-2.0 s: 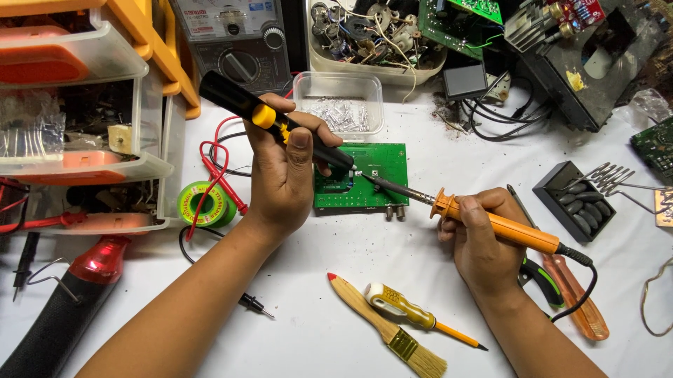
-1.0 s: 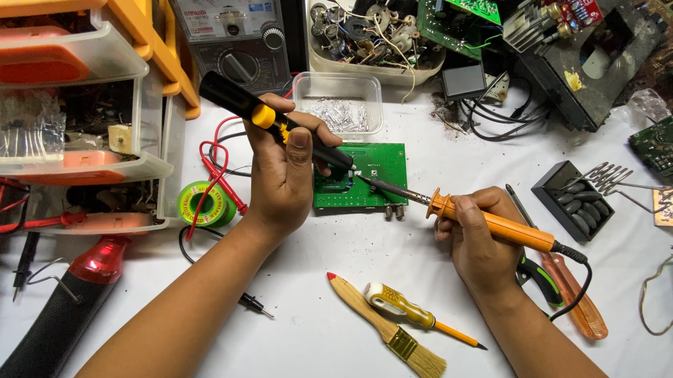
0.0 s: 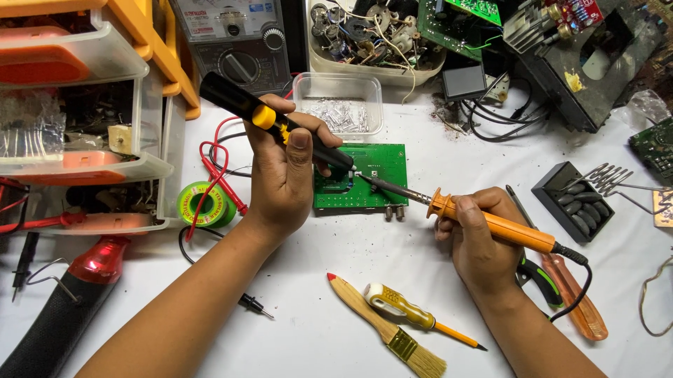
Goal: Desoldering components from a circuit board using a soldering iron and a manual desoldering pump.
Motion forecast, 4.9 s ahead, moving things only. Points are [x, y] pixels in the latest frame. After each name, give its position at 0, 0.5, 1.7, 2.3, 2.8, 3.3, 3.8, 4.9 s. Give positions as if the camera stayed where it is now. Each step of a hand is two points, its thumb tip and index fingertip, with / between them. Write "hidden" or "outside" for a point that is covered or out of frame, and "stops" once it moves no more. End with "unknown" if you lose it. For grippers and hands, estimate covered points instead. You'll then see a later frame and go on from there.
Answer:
black and yellow desoldering pump: [278, 124] [278, 124] [275, 125] [280, 127] [254, 100] [233, 32] [231, 19] [272, 130]
left hand: [299, 131]/[296, 117] [299, 133]/[296, 117] [296, 135]/[293, 120] [301, 135]/[300, 126] [283, 108]/[265, 69] outside/[248, 33] outside [290, 141]/[275, 99]

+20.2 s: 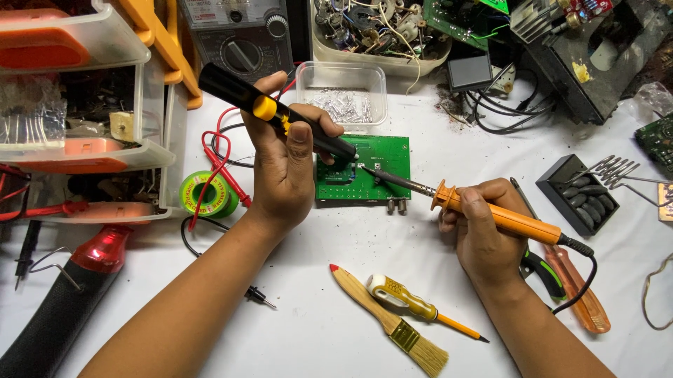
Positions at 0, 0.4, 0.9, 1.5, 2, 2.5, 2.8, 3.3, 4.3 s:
left hand: [300, 125]/[287, 85] [300, 125]/[288, 87] [301, 127]/[289, 88] [295, 128]/[283, 89] [295, 127]/[283, 88] [300, 128]/[288, 93] [301, 131]/[295, 103] [307, 133]/[300, 107] [294, 122]/[280, 94]

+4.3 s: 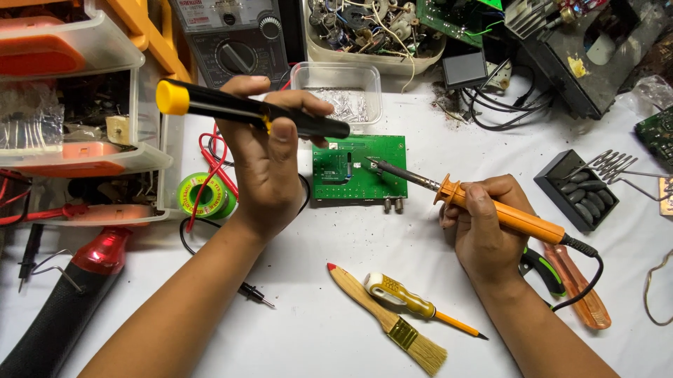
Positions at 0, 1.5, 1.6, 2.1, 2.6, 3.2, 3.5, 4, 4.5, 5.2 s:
black and yellow desoldering pump: [257, 113] [270, 21] [269, 20] [293, 9] [287, 26] [292, 18] outside [303, 5] stops
left hand: [283, 123]/[269, 95] [253, 1]/outside outside [307, 9]/outside outside/[299, 33] outside [334, 2]/outside outside/[321, 10] outside/[321, 0] [328, 1]/outside

